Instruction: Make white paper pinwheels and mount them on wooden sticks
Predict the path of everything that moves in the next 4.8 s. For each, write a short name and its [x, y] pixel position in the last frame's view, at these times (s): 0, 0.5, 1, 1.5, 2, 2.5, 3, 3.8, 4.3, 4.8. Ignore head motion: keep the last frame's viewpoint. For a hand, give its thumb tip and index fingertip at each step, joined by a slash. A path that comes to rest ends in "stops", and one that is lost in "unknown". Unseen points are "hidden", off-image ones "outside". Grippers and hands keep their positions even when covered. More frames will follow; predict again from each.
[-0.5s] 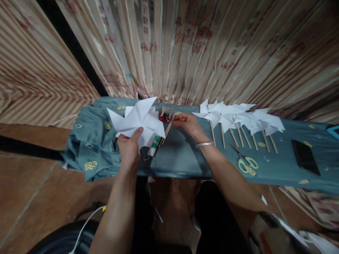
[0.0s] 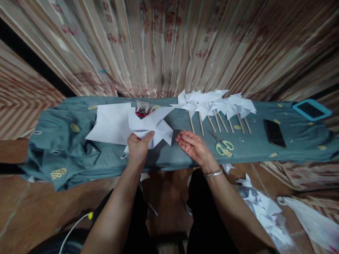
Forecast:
white paper pinwheel: [150, 129] [169, 127] [171, 125] [179, 131] [184, 137] [184, 138] stops
left hand: [155, 131]/[150, 129] [173, 129]/[166, 127] [175, 129]/[169, 126] [181, 135]/[176, 132] [187, 141]/[182, 138] [188, 143]/[184, 138] [187, 143]/[182, 138] [187, 143]/[183, 139] [185, 143]/[182, 138] [187, 145]/[183, 140]
right hand: [181, 136]/[181, 134] [194, 140]/[195, 139] [191, 145]/[192, 143] [193, 144]/[194, 143] [189, 143]/[189, 142] stops

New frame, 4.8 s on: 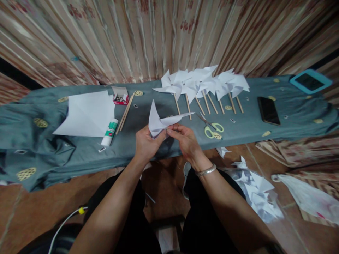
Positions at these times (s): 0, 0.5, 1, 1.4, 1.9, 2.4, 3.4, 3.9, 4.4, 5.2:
white paper pinwheel: [164, 125] [164, 125] [163, 128] [161, 129] [161, 130] [160, 130] [161, 130] [159, 131] [157, 132] [155, 131]
left hand: [167, 131]/[165, 126] [164, 132]/[162, 129] [167, 134]/[163, 130] [166, 136]/[161, 130] [164, 136]/[159, 130] [164, 136]/[159, 129] [165, 135]/[159, 127] [163, 136]/[158, 130] [159, 136]/[156, 131] [156, 133]/[153, 132]
right hand: [167, 131]/[168, 130] [165, 130]/[170, 125] [166, 133]/[170, 114] [164, 134]/[169, 114] [164, 134]/[168, 113] [165, 134]/[169, 113] [165, 134]/[167, 122] [163, 135]/[167, 116] [160, 134]/[165, 116] [157, 133]/[161, 118]

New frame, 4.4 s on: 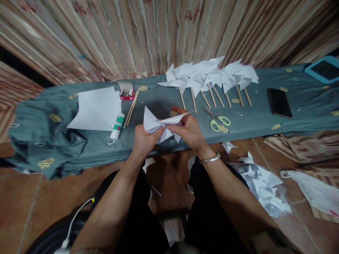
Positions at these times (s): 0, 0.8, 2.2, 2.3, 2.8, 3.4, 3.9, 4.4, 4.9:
white paper pinwheel: [163, 124] [161, 124] [158, 125] [158, 125] [157, 127] stops
right hand: [166, 126]/[170, 109] [163, 126]/[167, 111] [160, 128]/[162, 119] [160, 128]/[162, 119] [158, 129]/[161, 120] [158, 130]/[161, 120] [157, 129]/[161, 121] [159, 129]/[160, 121] [160, 128]/[161, 120]

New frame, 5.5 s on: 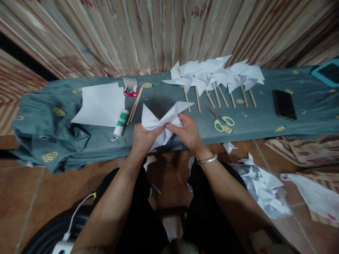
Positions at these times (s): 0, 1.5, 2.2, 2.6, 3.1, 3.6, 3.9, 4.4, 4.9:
white paper pinwheel: [165, 125] [176, 122] [182, 126] [182, 126] [191, 128] [193, 131] stops
wooden stick: [137, 104] [137, 104] [139, 97] [141, 104] [175, 120] [177, 128] [177, 128] [178, 129] [173, 130]
left hand: [165, 127]/[161, 122] [142, 115]/[143, 110] [136, 107]/[140, 102] [140, 108]/[143, 105] [166, 128]/[167, 134] [167, 133]/[168, 143] [167, 134]/[166, 145] [168, 135]/[167, 144] [162, 135]/[169, 139]
right hand: [165, 125]/[166, 121] [179, 122]/[181, 118] [184, 126]/[185, 122] [184, 127]/[185, 123] [201, 130]/[198, 120] [207, 130]/[208, 118] [207, 130]/[209, 117] [208, 129]/[208, 118] [208, 132]/[213, 114]

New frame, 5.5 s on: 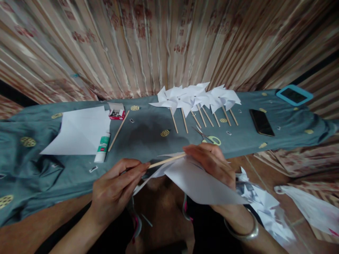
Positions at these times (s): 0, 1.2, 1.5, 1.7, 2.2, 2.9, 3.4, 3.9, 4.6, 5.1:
white paper pinwheel: [180, 171] [168, 160] [163, 153] [159, 155] [149, 163] [140, 174] [137, 176] [136, 177] [136, 174] [133, 161]
wooden stick: [150, 167] [138, 165] [135, 154] [129, 151] [113, 150] [95, 156] [91, 156] [89, 158] [91, 157] [107, 151]
left hand: [142, 173]/[153, 166] [160, 168]/[156, 159] [161, 155]/[155, 151] [157, 152]/[154, 147] [140, 153]/[140, 151] [130, 159]/[130, 156] [127, 161]/[128, 158] [127, 161]/[127, 162] [127, 161]/[128, 159] [129, 153]/[128, 149]
right hand: [190, 170]/[185, 151] [176, 159]/[169, 156] [170, 155]/[166, 152] [168, 156]/[163, 150] [153, 164]/[151, 150] [149, 163]/[143, 153] [149, 162]/[142, 157] [148, 164]/[143, 159] [147, 164]/[141, 158] [143, 164]/[144, 137]

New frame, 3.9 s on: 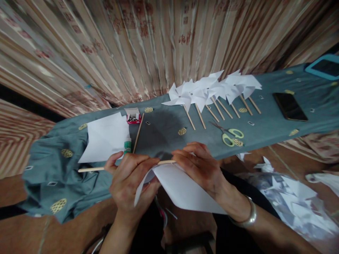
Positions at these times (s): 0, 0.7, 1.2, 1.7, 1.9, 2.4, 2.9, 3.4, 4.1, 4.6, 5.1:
white paper pinwheel: [171, 179] [169, 176] [162, 164] [138, 136] [135, 120] [152, 121] [162, 115] [163, 111] [172, 112] [173, 111] [174, 111]
wooden stick: [128, 166] [128, 164] [137, 156] [147, 156] [150, 157] [160, 157] [168, 150] [167, 145] [174, 143] [175, 142] [178, 149]
metal thumbtack: hidden hidden hidden hidden [134, 118] [152, 120] [162, 114] [163, 111] [172, 111] stops
left hand: [160, 165]/[159, 166] [158, 164]/[158, 163] [156, 155]/[154, 152] [141, 139]/[138, 136] [143, 138]/[135, 131] [164, 147]/[157, 151] [174, 149]/[166, 139] [169, 147]/[167, 143] [178, 146]/[174, 143] [179, 145]/[175, 141] [182, 145]/[178, 141]
right hand: [178, 165]/[172, 162] [176, 165]/[170, 160] [173, 166]/[170, 139] [178, 148]/[185, 121] [177, 148]/[181, 124] [161, 171]/[160, 171] [167, 165]/[167, 165] [167, 160]/[166, 158] [197, 123]/[195, 123] [189, 131]/[191, 133] [181, 138]/[183, 143]

